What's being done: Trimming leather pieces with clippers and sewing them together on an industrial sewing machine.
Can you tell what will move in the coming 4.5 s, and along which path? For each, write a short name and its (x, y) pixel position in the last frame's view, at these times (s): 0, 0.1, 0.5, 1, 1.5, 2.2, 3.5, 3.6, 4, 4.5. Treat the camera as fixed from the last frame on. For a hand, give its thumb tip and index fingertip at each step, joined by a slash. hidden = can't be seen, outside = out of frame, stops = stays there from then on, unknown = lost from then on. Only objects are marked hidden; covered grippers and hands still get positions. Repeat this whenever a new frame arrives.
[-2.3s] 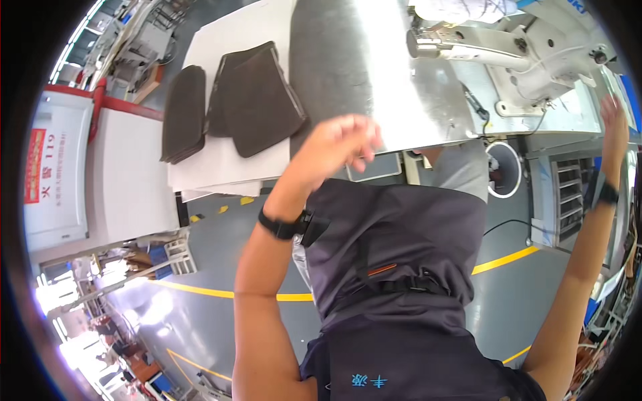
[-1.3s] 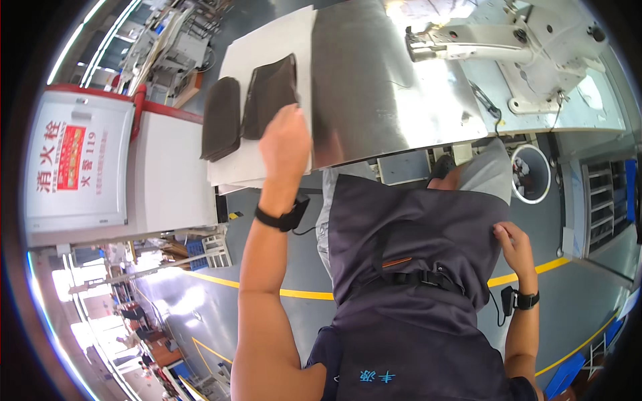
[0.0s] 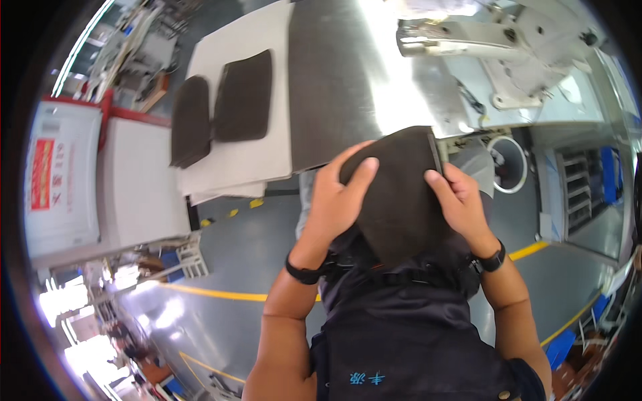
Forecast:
dark brown leather piece: (398, 192) (379, 192) (373, 189) (373, 183) (381, 187) (375, 190) (374, 192) (375, 193) (376, 188) (387, 182)
black thread clippers: (471, 98) (471, 98) (460, 92) (476, 91) (406, 146) (402, 150) (409, 150) (407, 151) (419, 156) (415, 167)
left hand: (372, 161)/(371, 146) (345, 160)/(349, 146) (335, 156)/(343, 139) (340, 154)/(349, 138) (354, 144)/(364, 134) (348, 145)/(361, 140) (353, 154)/(362, 144) (358, 157)/(364, 144) (359, 156)/(362, 142) (372, 167)/(374, 150)
right hand: (429, 169)/(417, 169) (413, 176)/(410, 180) (462, 95)/(459, 85) (483, 97)/(479, 81) (382, 159)/(385, 130) (380, 160)/(380, 135) (380, 162)/(384, 135) (380, 164)/(382, 137) (390, 161)/(395, 134) (387, 165)/(392, 149)

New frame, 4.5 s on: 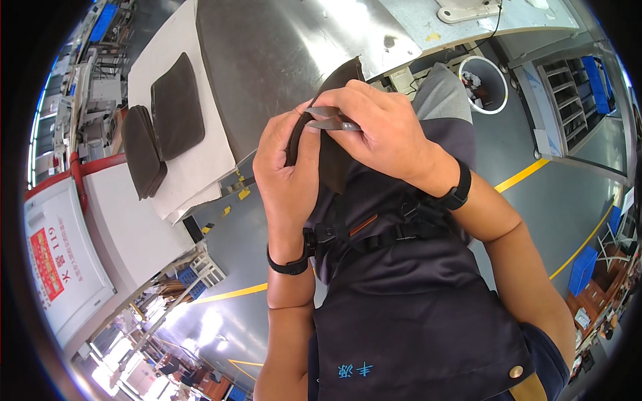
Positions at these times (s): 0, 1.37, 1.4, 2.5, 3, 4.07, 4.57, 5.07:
dark brown leather piece: (329, 140) (364, 159) (365, 159) (351, 162) stops
black thread clippers: (333, 118) (395, 76) (394, 76) (351, 113) (350, 112) (353, 118) (352, 118) (342, 121)
left hand: (312, 128)/(309, 107) (306, 146)/(311, 105) (311, 148)/(314, 106) (318, 132)/(328, 108) (321, 129)/(327, 103) stops
right hand: (328, 120)/(323, 102) (365, 93)/(372, 99) (365, 93)/(377, 103) (346, 121)/(339, 96) (347, 121)/(340, 101) (349, 127)/(340, 105) stops

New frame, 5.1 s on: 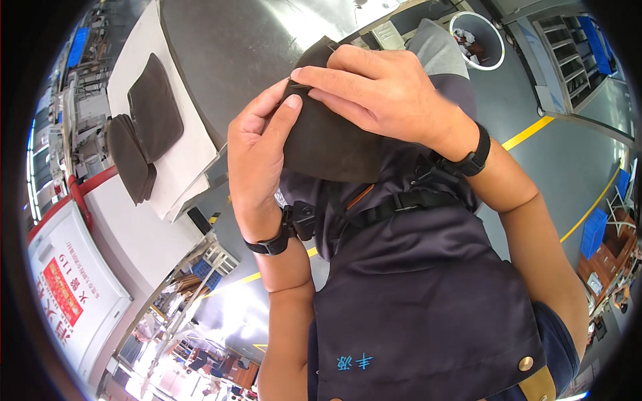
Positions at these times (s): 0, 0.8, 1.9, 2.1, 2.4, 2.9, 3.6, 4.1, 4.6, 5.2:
dark brown leather piece: (329, 128) (341, 122) (342, 132) (340, 129) (330, 133) (327, 130) (331, 130) (340, 122) (357, 97) (370, 103)
black thread clippers: (313, 88) (365, 35) (346, 10) (357, 21) (335, 78) (331, 73) (336, 66) (379, 36) (393, 5) (398, 6)
left hand: (292, 96)/(300, 77) (289, 107)/(295, 72) (294, 100)/(309, 73) (290, 100)/(308, 73) (293, 97)/(308, 68) (295, 100)/(308, 72) (293, 103)/(306, 75) (301, 94)/(318, 68) (301, 80)/(303, 59) (293, 68)/(303, 52)
right hand: (323, 93)/(307, 77) (338, 55)/(354, 64) (340, 26)/(344, 24) (351, 40)/(354, 20) (334, 94)/(327, 63) (337, 83)/(320, 56) (336, 79)/(330, 51) (342, 55)/(354, 56) (378, 21)/(377, 31) (381, 20)/(364, 29)

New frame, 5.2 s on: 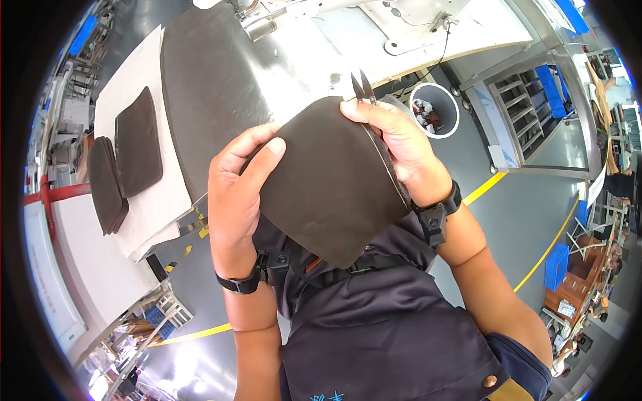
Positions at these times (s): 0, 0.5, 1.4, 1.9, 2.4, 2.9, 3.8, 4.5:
dark brown leather piece: (333, 178) (324, 152) (252, 145) (259, 147) (251, 128) (250, 124) (250, 132) (241, 125)
black thread clippers: (365, 94) (381, 92) (325, 145) (323, 153) (282, 194) (287, 194) (402, 79) (555, 84)
left hand: (274, 143)/(283, 128) (274, 142)/(266, 124) (230, 200)/(222, 198) (242, 192)/(273, 188) (272, 180)/(293, 191) (286, 186)/(301, 184) (240, 190)/(261, 189) (233, 187)/(250, 187)
right hand: (350, 107)/(335, 113) (355, 104)/(359, 111) (314, 145)/(301, 127) (326, 145)/(315, 126) (300, 188)/(282, 169) (308, 185)/(295, 173) (392, 73)/(399, 91) (552, 67)/(550, 73)

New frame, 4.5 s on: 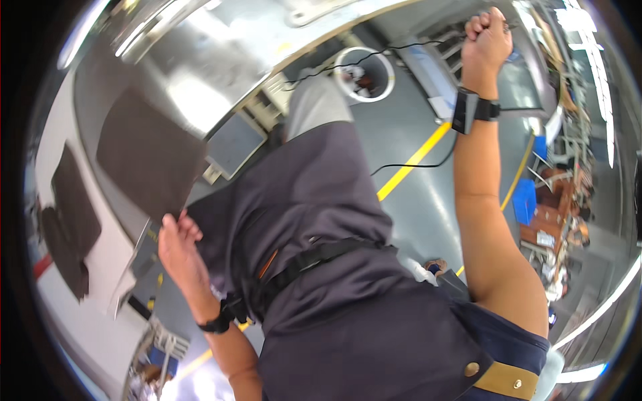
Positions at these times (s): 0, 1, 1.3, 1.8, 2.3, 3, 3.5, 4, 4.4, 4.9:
black thread clippers: (499, 26) (408, 36) (410, 38) (462, 78) (450, 72) (273, 40) (270, 8) stops
left hand: (164, 218)/(182, 211) (226, 235)/(229, 230) (237, 232)/(239, 225) (401, 122)/(377, 82) (268, 214)/(266, 214) (254, 194)/(261, 183) (285, 230)/(295, 218) (267, 242)/(270, 210) (192, 133)/(194, 100) (198, 137)/(170, 117)
right hand: (493, 8)/(492, 14) (399, 32)/(396, 33) (405, 33)/(399, 32) (455, 55)/(419, 51) (444, 34)/(420, 33) (269, 52)/(265, 40) (289, 232)/(247, 203) (368, 196)/(356, 199) (404, 60)/(402, 58) (384, 54)/(385, 58)

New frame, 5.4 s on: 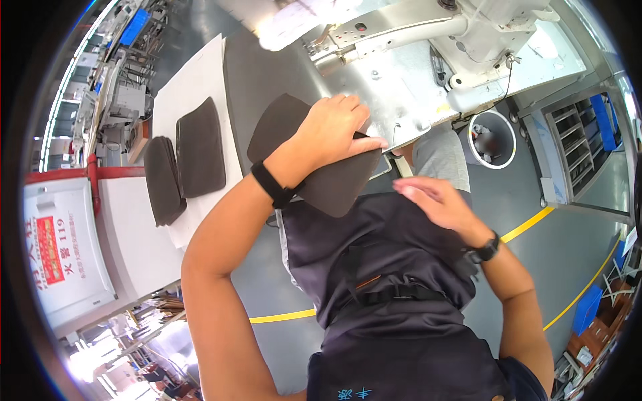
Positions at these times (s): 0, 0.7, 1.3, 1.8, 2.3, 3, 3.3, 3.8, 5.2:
dark brown leather piece: (316, 160) (334, 211) (324, 199) (307, 165) (318, 150) (309, 115) (302, 116) stops
left hand: (379, 144)/(357, 123) (343, 149)/(343, 147) (329, 140)/(327, 149) (304, 104)/(311, 101) (292, 67)/(304, 78) (299, 56)/(298, 50) (305, 59)/(305, 55) (301, 51)/(308, 51) (294, 45)/(302, 42)
right hand: (408, 191)/(398, 186) (364, 198)/(355, 204) (351, 179)/(346, 181) (334, 140)/(331, 149) (350, 124)/(342, 134) (334, 81)/(326, 99) (326, 79)/(316, 97) (328, 70)/(325, 93) (321, 75)/(316, 85)

